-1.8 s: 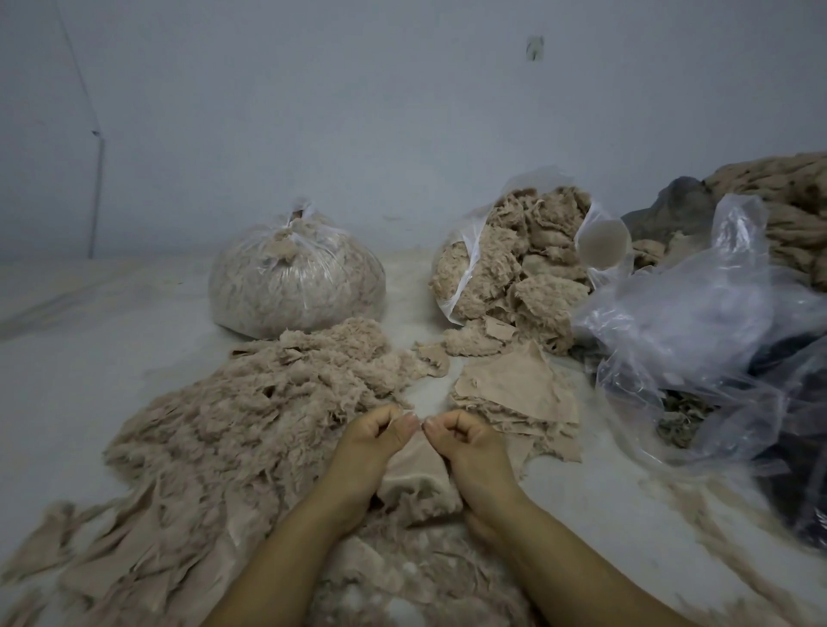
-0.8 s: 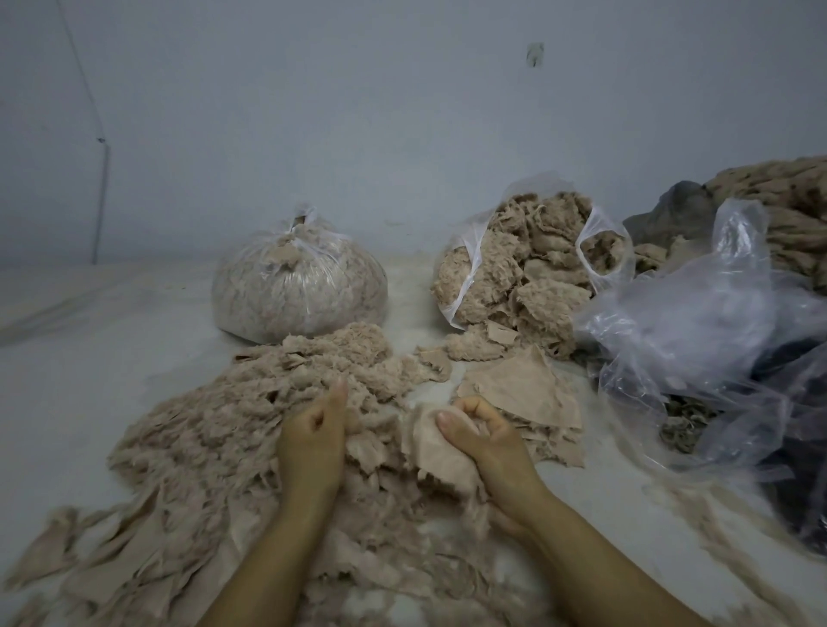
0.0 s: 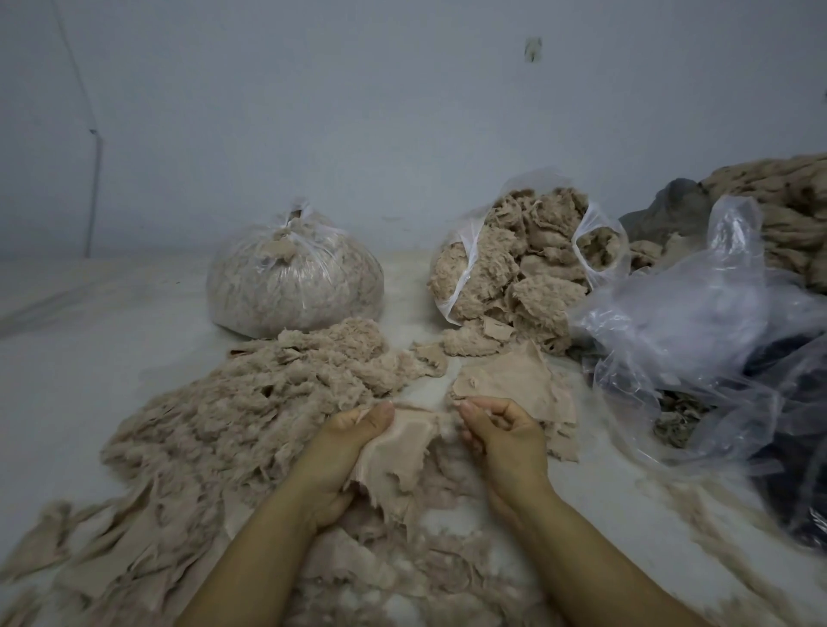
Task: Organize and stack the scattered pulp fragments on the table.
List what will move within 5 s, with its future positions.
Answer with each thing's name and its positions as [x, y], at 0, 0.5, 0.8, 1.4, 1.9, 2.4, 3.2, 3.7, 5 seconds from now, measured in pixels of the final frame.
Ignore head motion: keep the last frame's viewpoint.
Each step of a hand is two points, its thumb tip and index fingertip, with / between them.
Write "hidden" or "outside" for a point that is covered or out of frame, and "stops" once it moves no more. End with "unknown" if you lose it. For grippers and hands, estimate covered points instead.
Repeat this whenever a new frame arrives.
beige pulp sheet fragment: [398, 456] [392, 436] [392, 432] [388, 426] [411, 444] [445, 425] [468, 467] [452, 481] [464, 398]
left hand: [393, 407]/[411, 420] [378, 387]/[396, 397] [374, 387]/[389, 404] [372, 381]/[390, 394] [401, 386]/[420, 394] [400, 383]/[414, 404] [431, 391]/[437, 407] [447, 405]/[454, 421] [414, 353]/[424, 377]
right hand: [459, 406]/[462, 404] [414, 426]/[413, 439] [417, 421]/[418, 441] [425, 400]/[410, 475] [437, 387]/[412, 426] [470, 363]/[465, 372] [463, 379]/[464, 430] [433, 436]/[442, 441] [490, 338]/[482, 346]

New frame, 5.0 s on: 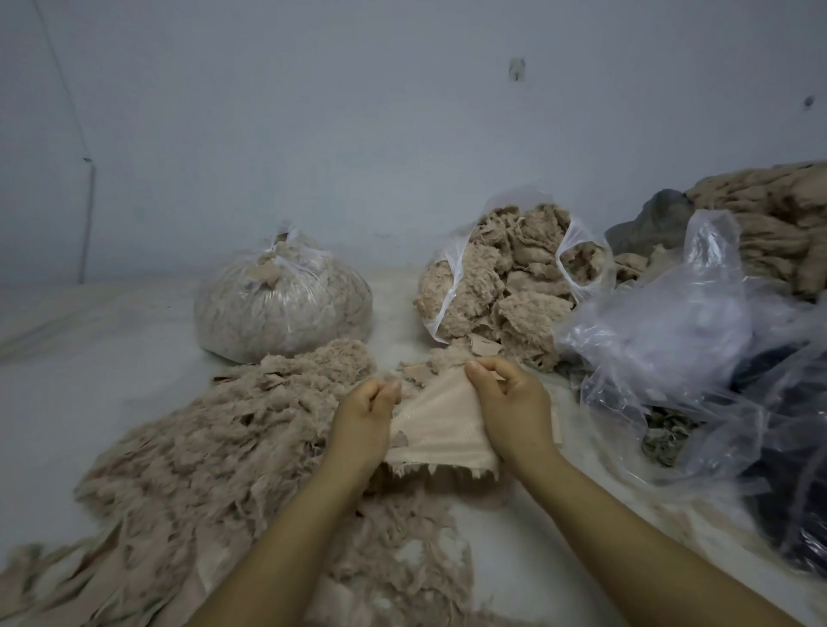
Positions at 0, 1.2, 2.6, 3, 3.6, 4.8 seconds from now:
beige pulp sheet fragment: [442, 424] [473, 411] [493, 412] [504, 431] stops
clump of beige pulp fragments: hidden hidden hidden [387, 506] [359, 514] [346, 530]
left hand: [394, 378]/[404, 402] [461, 422]/[456, 445] [406, 452]/[404, 468] [346, 494]/[371, 485] [330, 508]/[336, 515] [306, 538]/[341, 504]
right hand: [469, 361]/[460, 369] [491, 387]/[472, 383] [473, 387]/[468, 394] [428, 507]/[417, 472] [377, 595]/[372, 579] [347, 582]/[377, 580]

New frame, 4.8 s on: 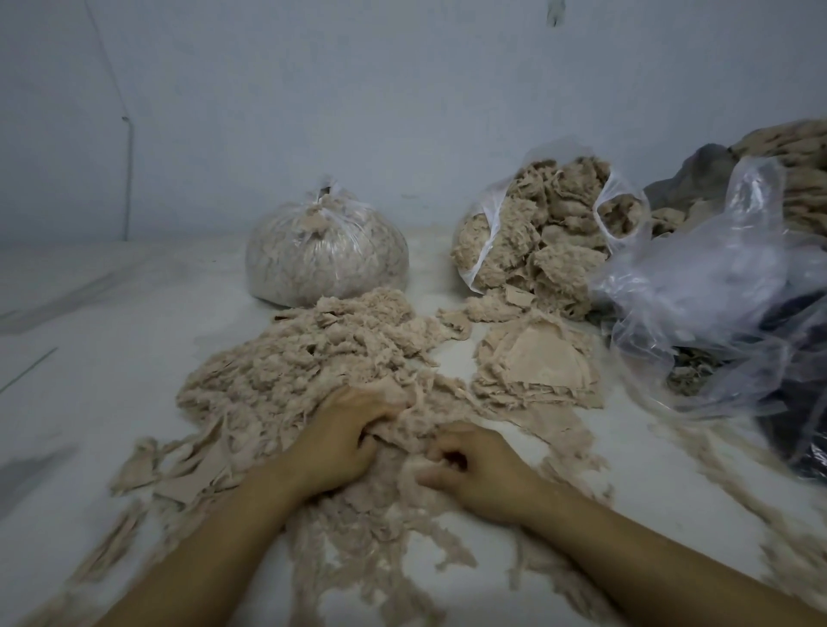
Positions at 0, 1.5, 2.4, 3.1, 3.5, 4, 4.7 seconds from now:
clump of beige pulp fragments: [407, 433] [412, 407] [421, 404] [419, 415] [467, 405] [460, 449] [503, 391]
left hand: [374, 436]/[399, 415] [349, 410]/[345, 410] [388, 382]/[389, 362] [364, 374]/[363, 363] [440, 437]/[431, 432] [442, 411]/[456, 409] [500, 395]/[484, 363]
right hand: [411, 468]/[434, 471] [473, 364]/[457, 353] [426, 336]/[433, 363] [454, 413]/[442, 366] [497, 375]/[475, 363] [469, 450]/[450, 438] [503, 392]/[522, 381]

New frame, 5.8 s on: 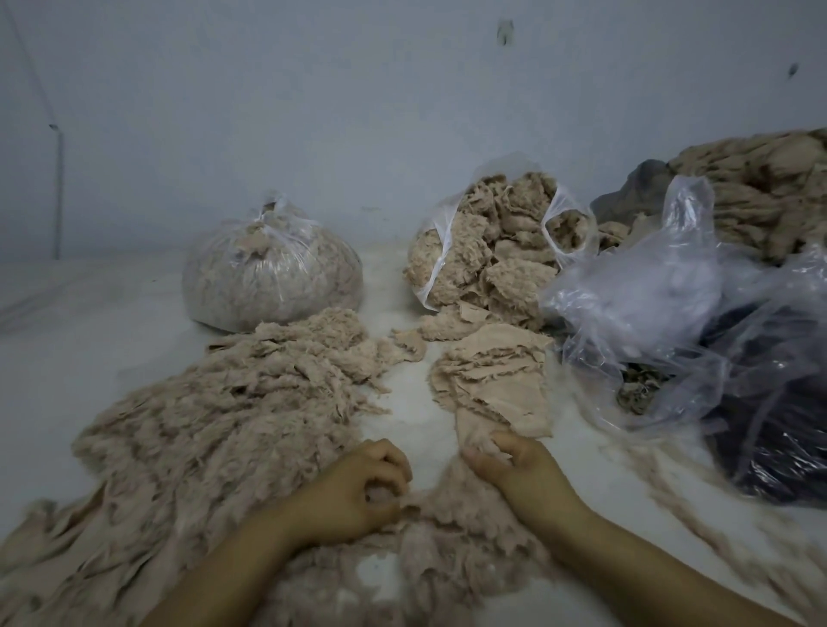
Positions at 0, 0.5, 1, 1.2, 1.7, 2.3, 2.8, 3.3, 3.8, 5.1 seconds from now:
beige pulp sheet fragment: [476, 491] [486, 434] [418, 424] [430, 450] [431, 448] [460, 438] [457, 435] [497, 340] [517, 348] [517, 348]
left hand: [419, 504]/[413, 503] [380, 416]/[380, 440] [396, 388]/[423, 390] [415, 398]/[443, 409] [405, 393]/[424, 411] [429, 409]/[424, 439] [401, 392]/[405, 426] [399, 388]/[411, 414] [354, 428]/[362, 423] [374, 401]/[356, 431]
right hand: [461, 445]/[478, 472] [496, 380]/[489, 394] [438, 419]/[437, 383] [429, 413]/[443, 398] [452, 403]/[458, 431] [490, 385]/[480, 402] [502, 379]/[490, 392] [521, 310]/[533, 306] [444, 501]/[419, 479] [451, 367]/[449, 389]

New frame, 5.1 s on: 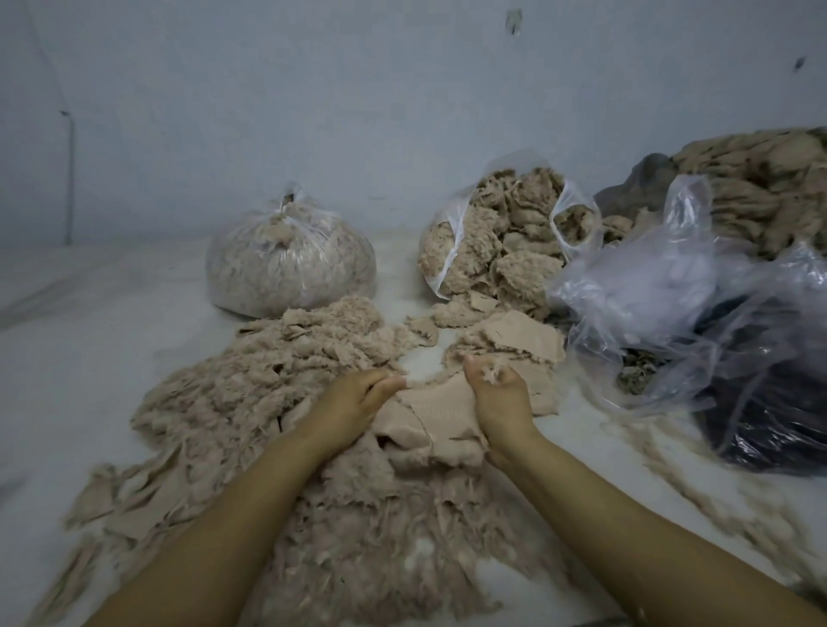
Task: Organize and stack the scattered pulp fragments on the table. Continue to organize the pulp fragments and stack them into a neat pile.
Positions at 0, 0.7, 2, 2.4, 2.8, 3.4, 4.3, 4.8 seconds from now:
small beige pulp sheet fragment: [433, 416] [454, 386] [459, 411] [504, 399] [485, 379] [522, 400] [550, 412] [550, 412]
large ragged beige pulp fragment: hidden hidden hidden hidden hidden hidden [378, 438] [348, 443]
left hand: [400, 379]/[386, 404] [452, 357]/[465, 378] [443, 379]/[449, 388] [394, 372]/[403, 386] [458, 364]/[479, 384] [408, 371]/[411, 395] [339, 402]/[344, 407] [349, 362]/[353, 385]
right hand: [469, 350]/[466, 370] [464, 360]/[453, 362] [499, 365]/[481, 408] [515, 351]/[506, 359] [489, 338]/[486, 322] [541, 363]/[543, 355] [464, 396]/[473, 414] [406, 421]/[413, 423]

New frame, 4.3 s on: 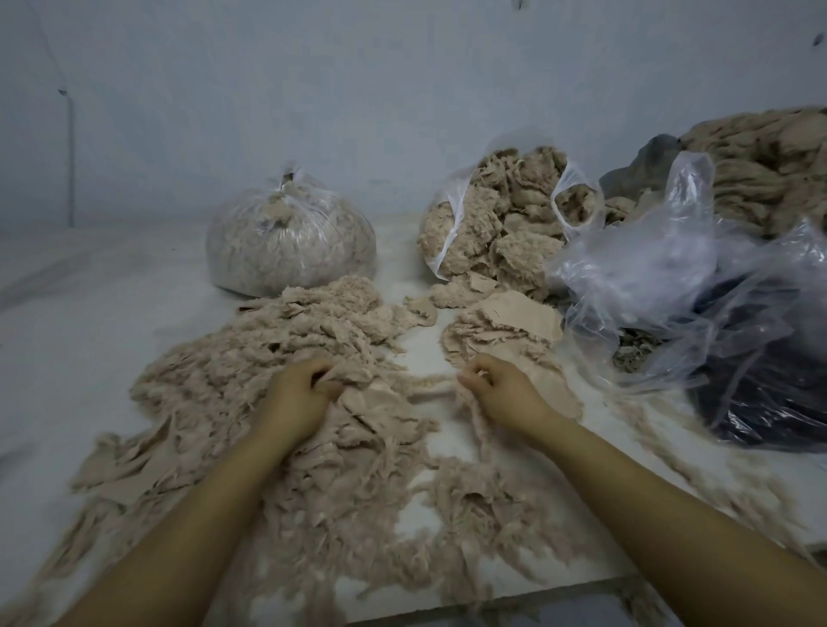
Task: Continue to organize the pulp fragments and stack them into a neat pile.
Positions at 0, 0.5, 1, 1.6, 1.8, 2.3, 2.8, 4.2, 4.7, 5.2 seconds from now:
large ragged beige pulp fragment: [375, 411] [344, 415] [423, 403] [432, 415] [450, 405] [416, 391] [402, 386] [430, 408] [470, 382] [463, 371]
left hand: [336, 376]/[342, 381] [345, 337]/[350, 359] [430, 365]/[426, 361] [404, 342]/[396, 362] [372, 338]/[369, 359] [394, 338]/[405, 353] [403, 322]/[416, 328] [435, 336]/[423, 371] [463, 406]/[443, 360] [433, 355]/[432, 380]
right hand: [459, 371]/[468, 389] [401, 392]/[408, 396] [422, 357]/[424, 369] [426, 376]/[430, 385] [457, 357]/[469, 377] [457, 377]/[477, 388] [457, 402]/[459, 386] [439, 350]/[466, 373] [477, 321]/[464, 341] [499, 323]/[487, 344]

